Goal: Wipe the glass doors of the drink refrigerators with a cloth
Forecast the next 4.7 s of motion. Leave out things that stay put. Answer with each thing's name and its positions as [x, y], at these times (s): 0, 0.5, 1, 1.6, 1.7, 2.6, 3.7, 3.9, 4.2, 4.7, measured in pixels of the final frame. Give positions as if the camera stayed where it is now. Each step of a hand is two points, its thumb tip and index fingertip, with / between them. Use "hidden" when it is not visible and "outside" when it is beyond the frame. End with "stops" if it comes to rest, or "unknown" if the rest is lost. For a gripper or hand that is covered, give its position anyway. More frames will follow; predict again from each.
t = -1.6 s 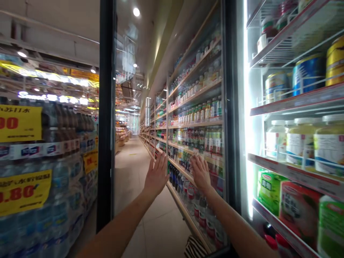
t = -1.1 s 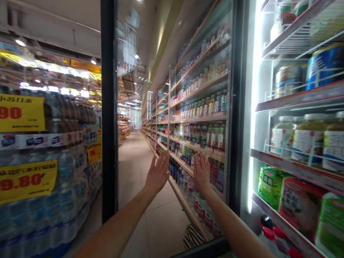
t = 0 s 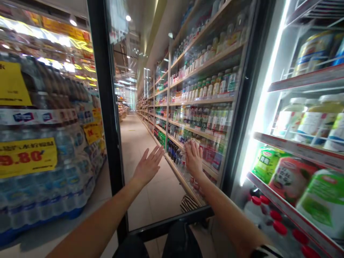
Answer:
small beige cloth: [191, 146] [174, 148] [149, 170] [154, 144] [153, 154] [176, 152] [193, 148] [198, 136] [201, 144] [213, 138]
left hand: [158, 165]/[164, 151] [146, 171]/[151, 156] [138, 178]/[136, 162] [131, 170]/[128, 154] [133, 169]/[130, 153] [148, 161]/[148, 145] [162, 156]/[163, 142] [164, 153]/[165, 139] [165, 152]/[167, 138] [166, 151]/[168, 137]
right hand: [186, 155]/[183, 146] [171, 158]/[165, 149] [148, 178]/[140, 174] [151, 157]/[145, 149] [152, 161]/[144, 154] [174, 156]/[168, 149] [191, 151]/[186, 143] [194, 145]/[190, 135] [198, 148]/[194, 139] [208, 144]/[205, 133]

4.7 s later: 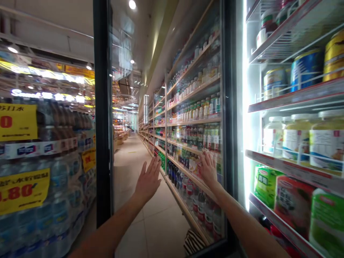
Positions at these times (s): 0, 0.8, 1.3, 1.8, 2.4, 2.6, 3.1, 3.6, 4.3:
small beige cloth: [207, 159] [215, 146] [204, 125] [175, 126] [170, 117] [157, 127] [156, 134] [170, 135] [171, 156]
left hand: [160, 177]/[161, 162] [160, 162]/[157, 147] [150, 149]/[146, 134] [147, 148]/[142, 132] [135, 148]/[132, 133] [135, 148]/[132, 133] [135, 152]/[133, 137] [140, 167]/[137, 151] [143, 169]/[138, 152]
right hand: [203, 165]/[199, 155] [214, 150]/[213, 141] [199, 132]/[197, 122] [175, 135]/[169, 126] [165, 127]/[159, 118] [159, 134]/[150, 126] [155, 142]/[147, 137] [167, 145]/[161, 136] [170, 164]/[163, 156]

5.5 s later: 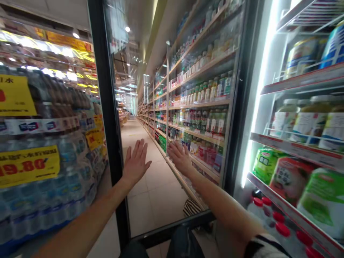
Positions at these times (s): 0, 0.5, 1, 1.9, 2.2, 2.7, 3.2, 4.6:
small beige cloth: [175, 149] [180, 142] [184, 152] [193, 158] [196, 157] [203, 160] [209, 150] [202, 131]
black-framed glass refrigerator door: [173, 97] [173, 97] [174, 98] [174, 98] [173, 98] [174, 99] [174, 97] [173, 90]
right hand: [171, 156]/[166, 149] [176, 152]/[173, 143] [180, 157]/[177, 149] [190, 163]/[185, 155] [194, 163]/[190, 152] [200, 164]/[196, 154] [206, 157]/[207, 146] [202, 134]/[198, 124]

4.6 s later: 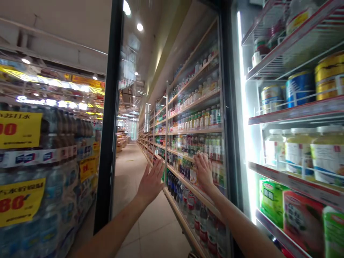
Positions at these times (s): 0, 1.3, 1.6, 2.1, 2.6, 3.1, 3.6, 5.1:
small beige cloth: [199, 161] [147, 149] [143, 139] [125, 170] [154, 151] [170, 158] [174, 174] [174, 188]
black-framed glass refrigerator door: [170, 123] [174, 127] [171, 127] [171, 131] [173, 130] [173, 130] [171, 128] [173, 127]
left hand: [166, 180]/[166, 164] [132, 176]/[133, 160] [123, 172]/[121, 155] [115, 177]/[110, 158] [129, 180]/[129, 162] [141, 180]/[141, 162] [154, 181]/[156, 165] [152, 200]/[155, 183]
right hand: [200, 164]/[195, 153] [145, 156]/[138, 148] [138, 150]/[133, 141] [124, 180]/[113, 176] [150, 165]/[143, 158] [167, 167]/[161, 159] [173, 179]/[166, 172] [172, 194]/[166, 185]

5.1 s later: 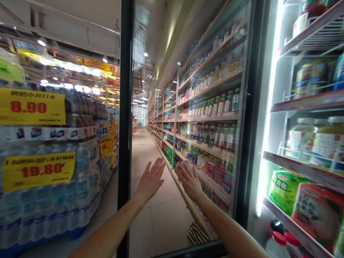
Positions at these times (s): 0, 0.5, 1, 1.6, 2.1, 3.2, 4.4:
small beige cloth: [183, 170] [180, 165] [173, 159] [182, 174] [181, 168] [212, 170] [189, 174]
black-framed glass refrigerator door: [185, 111] [186, 110] [185, 111] [182, 116] [183, 115] [183, 115] [179, 117]
left hand: [163, 178]/[166, 164] [154, 181]/[158, 167] [147, 181]/[149, 165] [152, 187]/[151, 169] [151, 189]/[150, 171] [150, 193]/[150, 176] [152, 193]/[149, 177]
right hand: [181, 174]/[176, 167] [177, 171]/[171, 163] [170, 170]/[165, 162] [176, 181]/[172, 173] [178, 180]/[174, 171] [204, 177]/[204, 165] [188, 182]/[184, 172]

